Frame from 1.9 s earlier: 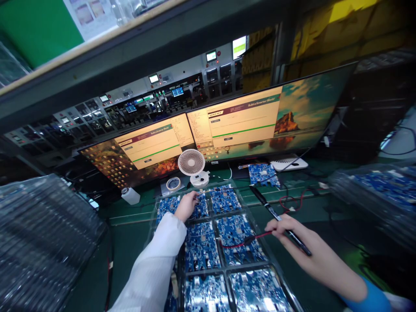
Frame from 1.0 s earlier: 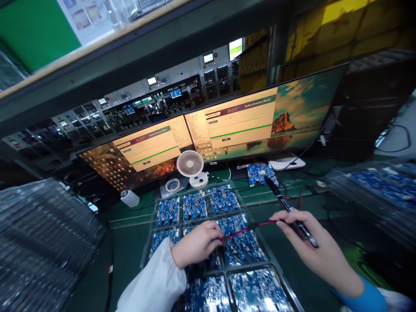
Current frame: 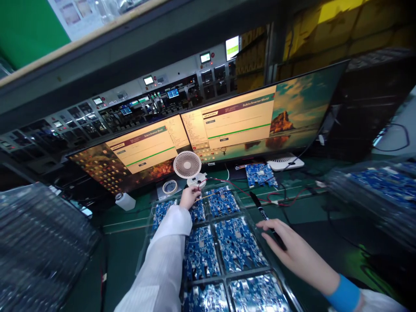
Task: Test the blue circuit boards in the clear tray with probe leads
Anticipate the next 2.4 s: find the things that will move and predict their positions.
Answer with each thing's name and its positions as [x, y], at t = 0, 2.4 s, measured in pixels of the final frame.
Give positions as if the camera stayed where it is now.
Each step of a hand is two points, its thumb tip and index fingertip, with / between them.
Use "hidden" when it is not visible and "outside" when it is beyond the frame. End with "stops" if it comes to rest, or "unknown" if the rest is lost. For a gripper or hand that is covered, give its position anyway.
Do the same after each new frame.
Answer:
red and black test lead: [103, 282] outside
left hand: [200, 193]/[201, 191] outside

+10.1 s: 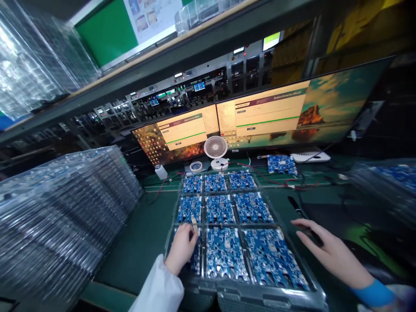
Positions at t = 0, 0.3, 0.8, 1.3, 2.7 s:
black marker pen: [305, 220] [308, 229] [294, 228] [279, 219] [279, 219]
blue circuit board: [190, 253] [189, 251] [183, 249] [231, 253] [249, 261]
left hand: [196, 232]/[196, 235] [194, 250]/[195, 230] [176, 242]/[180, 233] [219, 245]/[212, 220] [219, 239]/[225, 251]
right hand: [298, 233]/[293, 223] [305, 245]/[297, 234] [299, 252]/[289, 242] [266, 237]/[268, 237] [272, 233]/[286, 238]

